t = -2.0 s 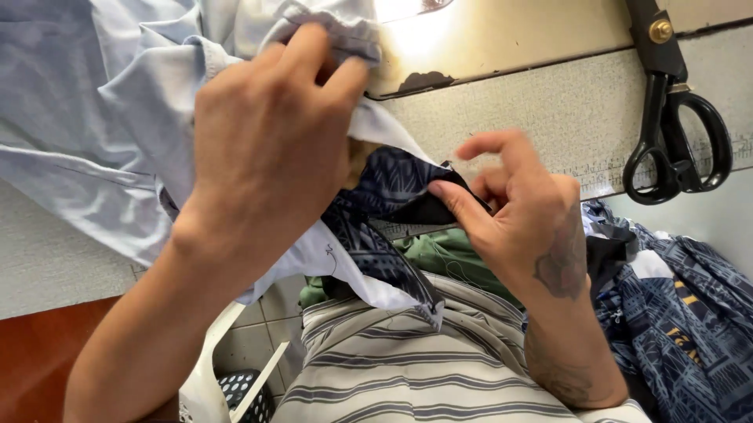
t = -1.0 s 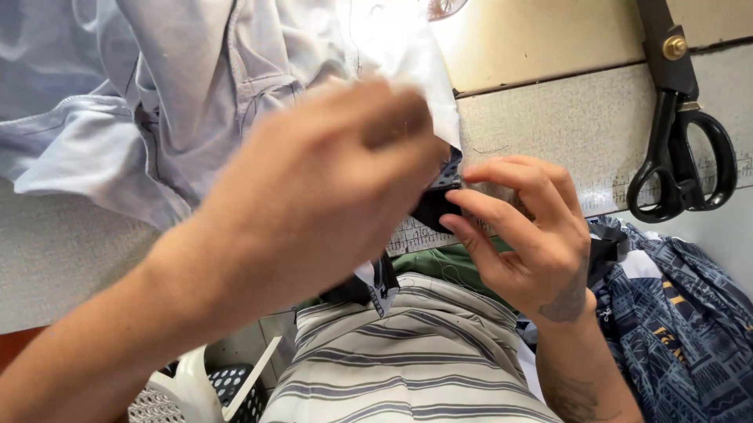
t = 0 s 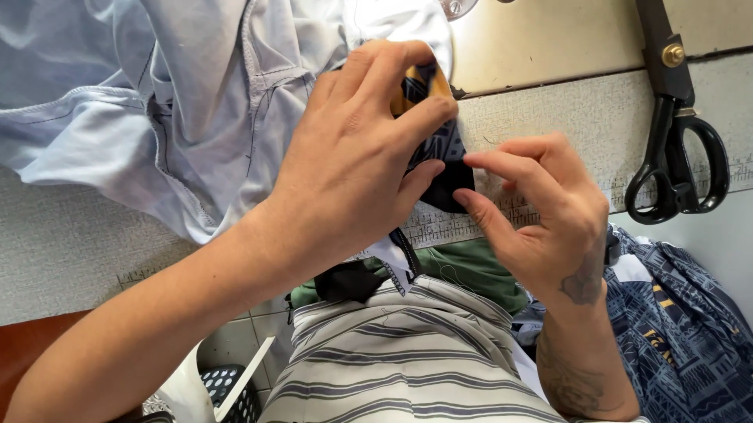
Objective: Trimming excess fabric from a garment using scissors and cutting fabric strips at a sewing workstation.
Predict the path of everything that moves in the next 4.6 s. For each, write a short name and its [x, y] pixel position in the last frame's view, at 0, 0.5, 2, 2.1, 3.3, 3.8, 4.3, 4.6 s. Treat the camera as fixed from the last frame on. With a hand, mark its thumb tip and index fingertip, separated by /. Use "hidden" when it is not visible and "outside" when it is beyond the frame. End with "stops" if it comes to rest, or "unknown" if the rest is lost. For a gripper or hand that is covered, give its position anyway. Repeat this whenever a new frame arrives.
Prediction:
light blue inside-out garment with navy print: [224, 106] [228, 106] [252, 143] [255, 145] [254, 121] [240, 105] [208, 87] [197, 89]
left hand: [435, 170]/[440, 109] [429, 187]/[406, 187] [437, 217]/[420, 236] [444, 220]/[426, 238] [435, 173]/[426, 186] [485, 175]/[459, 174] [467, 196]/[497, 163] [425, 161]/[398, 117]
right hand: [459, 184]/[469, 160] [474, 184]/[489, 185] [455, 225]/[469, 218] [459, 221]/[470, 217] [481, 215]/[495, 207] [479, 199]/[491, 174] [485, 215]/[480, 236] [460, 192]/[496, 216]

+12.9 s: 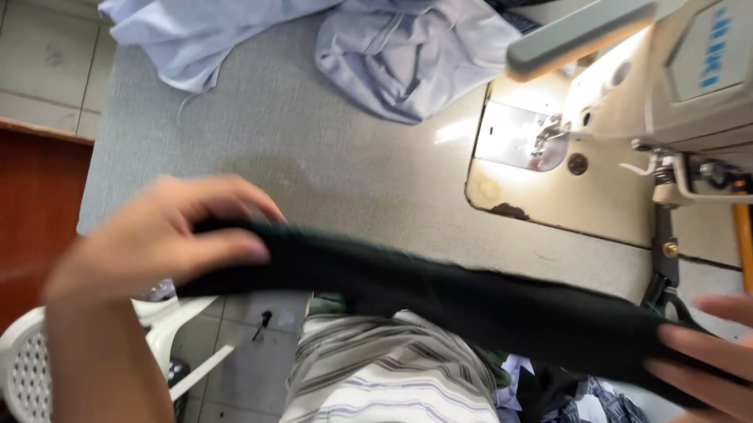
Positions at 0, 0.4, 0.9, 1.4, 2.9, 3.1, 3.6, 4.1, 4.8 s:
black tailor's scissors: [667, 268] [667, 268] [667, 268] [667, 268] [618, 366] [618, 370] [611, 375] [599, 379] [572, 377]
black fabric collar strip: [435, 300] [346, 246] [356, 240] [319, 199] [320, 217] [322, 218] [321, 218] [323, 213] [322, 207]
left hand: [263, 251]/[280, 228] [332, 202]/[273, 145] [366, 262]/[349, 224] [393, 260]/[378, 222] [429, 293]/[377, 233] stops
right hand: [689, 367]/[631, 308] [497, 321]/[479, 291] [501, 324]/[498, 288] [571, 316]/[566, 303] outside/[649, 394] outside/[648, 402] outside/[646, 410] outside/[623, 412] outside/[598, 412]

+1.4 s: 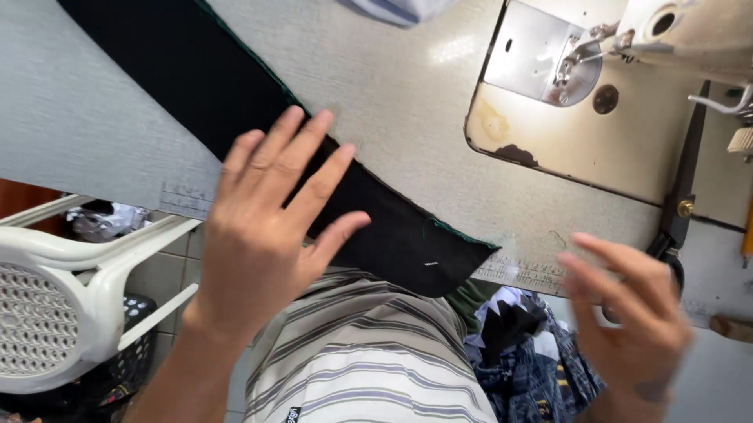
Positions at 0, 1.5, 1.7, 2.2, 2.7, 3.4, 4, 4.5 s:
black tailor's scissors: [675, 229] [600, 318] [600, 321] [594, 327] [580, 330] [554, 328] [530, 319] [516, 311]
black fabric collar strip: [271, 118] [275, 146] [279, 147] [278, 146] [279, 139] [278, 132] [268, 132] [262, 132]
left hand: [373, 206]/[355, 155] [417, 248]/[354, 169] [418, 248]/[354, 170] [415, 250]/[353, 171] [417, 250]/[354, 171] stops
right hand: [573, 274]/[571, 260] [641, 390]/[626, 344] [638, 389]/[623, 351] [617, 395]/[622, 359] [602, 393]/[597, 360] [575, 391]/[574, 361] [542, 384]/[548, 354] [528, 376]/[535, 346]

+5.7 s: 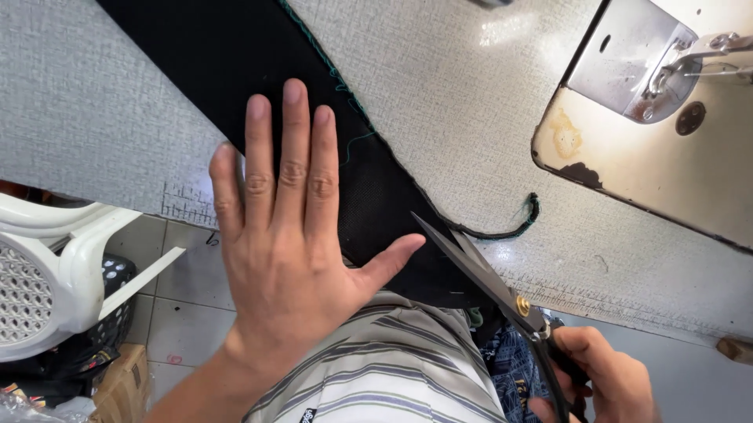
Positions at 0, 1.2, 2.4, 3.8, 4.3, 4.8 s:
black tailor's scissors: [529, 320] [509, 306] [482, 296] [479, 292] [484, 301] [471, 291]
black fabric collar strip: [294, 118] [286, 92] [279, 105] [313, 144] [292, 146] [308, 164]
left hand: [430, 236]/[323, 109] [445, 256]/[342, 132] [448, 283]/[351, 160] [425, 268]/[307, 133] [368, 198]/[250, 44] [389, 215]/[263, 78]
right hand: [526, 395]/[543, 361] [506, 386]/[521, 355] [478, 375]/[489, 346] [472, 369]/[492, 332] [473, 383]/[495, 348] [461, 366]/[478, 336]

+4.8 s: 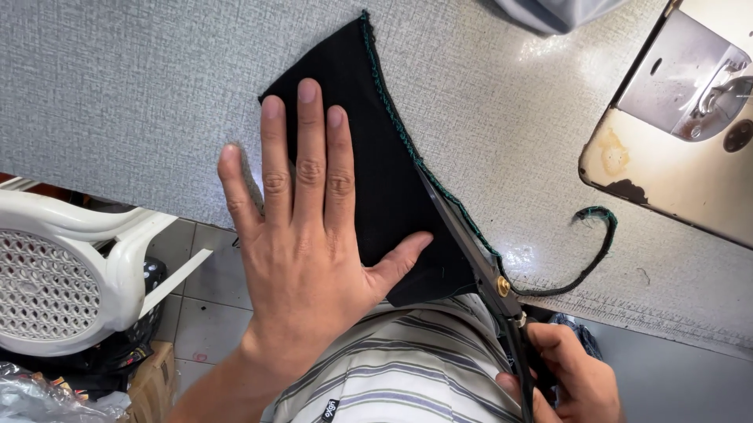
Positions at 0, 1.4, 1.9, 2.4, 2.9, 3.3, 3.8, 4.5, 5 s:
black tailor's scissors: [508, 303] [495, 291] [494, 292] [488, 289] [478, 278] [471, 276] [467, 269] outside outside
black fabric collar strip: [371, 188] [389, 209] [389, 213] [390, 211] [391, 211] [389, 209] [389, 200] [479, 206] [659, 329]
left hand: [441, 234]/[337, 113] [413, 237]/[365, 175] [413, 241]/[368, 177] [412, 243]/[368, 180] [413, 244]/[369, 181] [414, 245]/[367, 182] [416, 241]/[368, 182] [482, 179]/[466, 117] [656, 296]/[645, 242]
right hand: [501, 376]/[517, 347] [483, 366]/[508, 333] [479, 374]/[509, 337] [472, 365]/[496, 337] [465, 357]/[490, 325] [451, 363]/[484, 325] [451, 353]/[474, 316] [682, 349]/[705, 347] [598, 345]/[667, 261]

